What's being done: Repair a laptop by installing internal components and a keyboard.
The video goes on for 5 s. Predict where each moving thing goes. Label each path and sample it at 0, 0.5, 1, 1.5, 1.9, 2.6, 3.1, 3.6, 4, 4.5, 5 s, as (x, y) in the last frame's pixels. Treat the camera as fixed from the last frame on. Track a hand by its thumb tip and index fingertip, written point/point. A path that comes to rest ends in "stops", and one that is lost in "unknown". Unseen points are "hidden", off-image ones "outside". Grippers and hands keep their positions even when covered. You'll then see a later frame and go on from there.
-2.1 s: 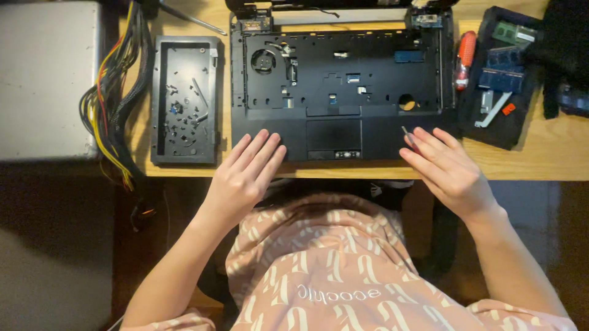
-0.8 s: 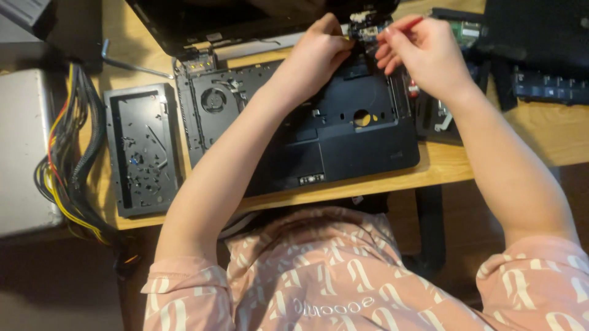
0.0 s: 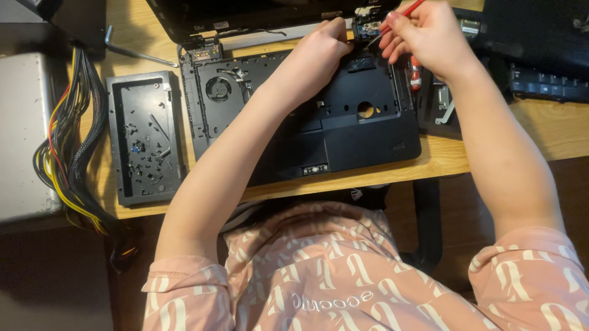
thin red precision screwdriver: (396, 20) (411, 14) (414, 18) (408, 27) (408, 31) (412, 31) (429, 15) (414, 34) (409, 38) stops
left hand: (341, 54)/(350, 51) (341, 50)/(355, 33) (343, 51)/(365, 41) (341, 56)/(366, 42) (343, 54)/(368, 43) (343, 55)/(368, 44) (346, 58)/(368, 45) (342, 56)/(367, 43) (345, 56)/(365, 40) (344, 57)/(364, 44) (338, 56)/(365, 47)
right hand: (389, 15)/(383, 29) (398, 12)/(389, 28) (402, 17)/(394, 34) (398, 26)/(390, 37) (392, 36)/(384, 39) (390, 34)/(381, 37) (411, 18)/(399, 29) (405, 31)/(396, 37) (393, 44)/(385, 44) stops

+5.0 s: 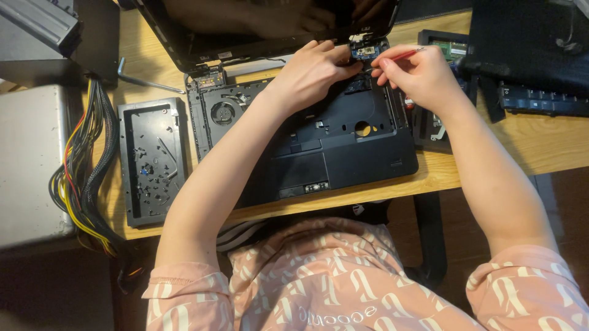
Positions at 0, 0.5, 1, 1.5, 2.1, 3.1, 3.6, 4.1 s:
thin red precision screwdriver: (397, 57) (395, 56) (394, 53) (388, 54) (474, 22) (484, 8) (502, 18) (502, 18)
left hand: (334, 74)/(359, 65) (333, 74)/(358, 67) (333, 75)/(359, 67) (332, 75)/(356, 67) (333, 78)/(362, 68) (327, 73)/(348, 46) (340, 74)/(366, 46) (340, 102)/(368, 68)
right hand: (384, 62)/(376, 64) (384, 59)/(376, 61) (383, 56)/(377, 61) (377, 56)/(371, 59) (447, 28)/(436, 46) (488, 22)/(495, 26) outside outside

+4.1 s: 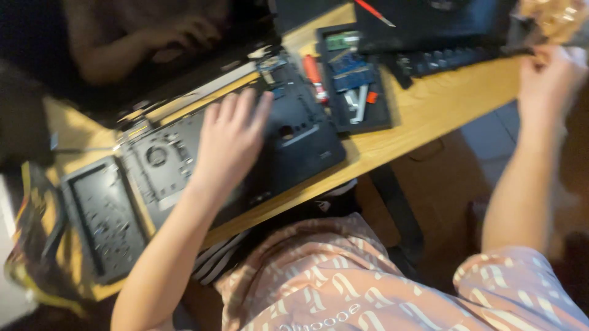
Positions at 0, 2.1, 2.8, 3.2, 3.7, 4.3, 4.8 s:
small yellow snack piece: (539, 58) (247, 246) hidden hidden hidden hidden hidden
left hand: (252, 125)/(264, 90) (239, 203)/(234, 185) (237, 193)/(236, 174) (238, 194)/(237, 176) (244, 200)/(243, 178) (327, 122)/(312, 62) (330, 114)/(327, 65)
right hand: (531, 73)/(541, 63) (280, 252)/(274, 236) (522, 41)/(526, 21) (522, 43)/(535, 35) (297, 204)/(293, 184) (293, 174)/(290, 158) (292, 184)/(290, 164)

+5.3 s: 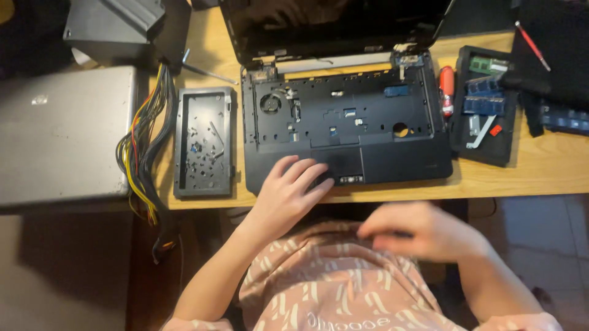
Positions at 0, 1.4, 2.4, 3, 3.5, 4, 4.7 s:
black laptop keyboard: (565, 121) (565, 121) (565, 121) (565, 121) (580, 125) (556, 104) (575, 131)
left hand: (317, 198)/(333, 179) (289, 205)/(299, 189) (307, 196)/(310, 189) (366, 211)/(374, 205) (366, 209)/(374, 206) (397, 209)/(411, 206) (506, 120)/(513, 131)
right hand: (378, 258)/(362, 242) (406, 193)/(405, 184) (537, 144)/(545, 135) (578, 149)/outside (585, 142)/(587, 129) (562, 127)/(562, 129) (564, 154)/(573, 147)

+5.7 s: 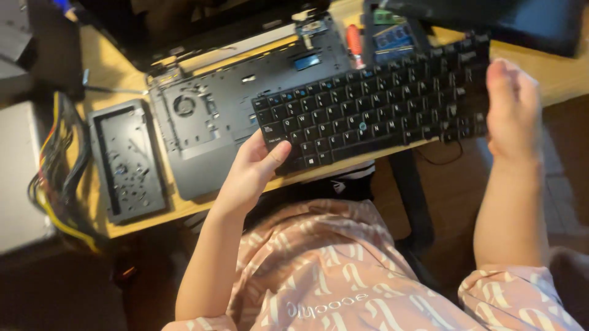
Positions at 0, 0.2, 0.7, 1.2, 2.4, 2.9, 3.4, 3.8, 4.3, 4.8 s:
black laptop keyboard: (373, 103) (331, 115) (280, 137) (267, 127) (236, 102) (247, 102) (249, 102) (241, 103) stops
left hand: (286, 142)/(294, 123) (235, 129)/(248, 118) (186, 143)/(208, 162) (170, 142)/(180, 129) (188, 125)/(166, 101) (191, 126)/(172, 101) (187, 126)/(167, 102) (192, 131)/(175, 109) (227, 135)/(219, 112) (235, 129)/(229, 101)
right hand: (493, 75)/(479, 71) (447, 69)/(437, 85) (392, 79)/(391, 99) (377, 76)/(369, 82) (337, 48)/(338, 37) (345, 55)/(353, 52) (341, 61)/(351, 57) (334, 67)/(344, 57) (332, 77)/(331, 58) (333, 80)/(323, 64)

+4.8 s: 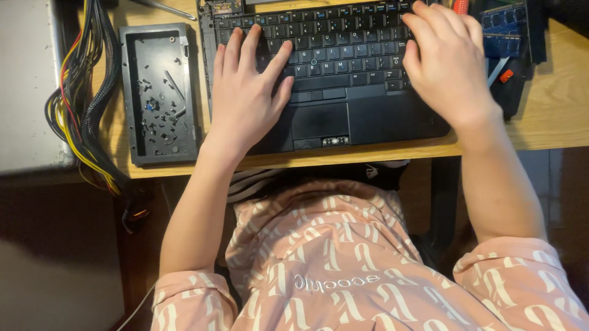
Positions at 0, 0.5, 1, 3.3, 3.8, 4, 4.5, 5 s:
left hand: (285, 79)/(288, 43) (288, 82)/(286, 44) (292, 84)/(286, 47) (179, 125)/(170, 115) (164, 123)/(155, 116) (190, 131)/(172, 117) (268, 142)/(266, 119) (297, 150)/(305, 125)
right hand: (412, 47)/(407, 25) (394, 72)/(398, 44) (376, 93)/(379, 65) unknown

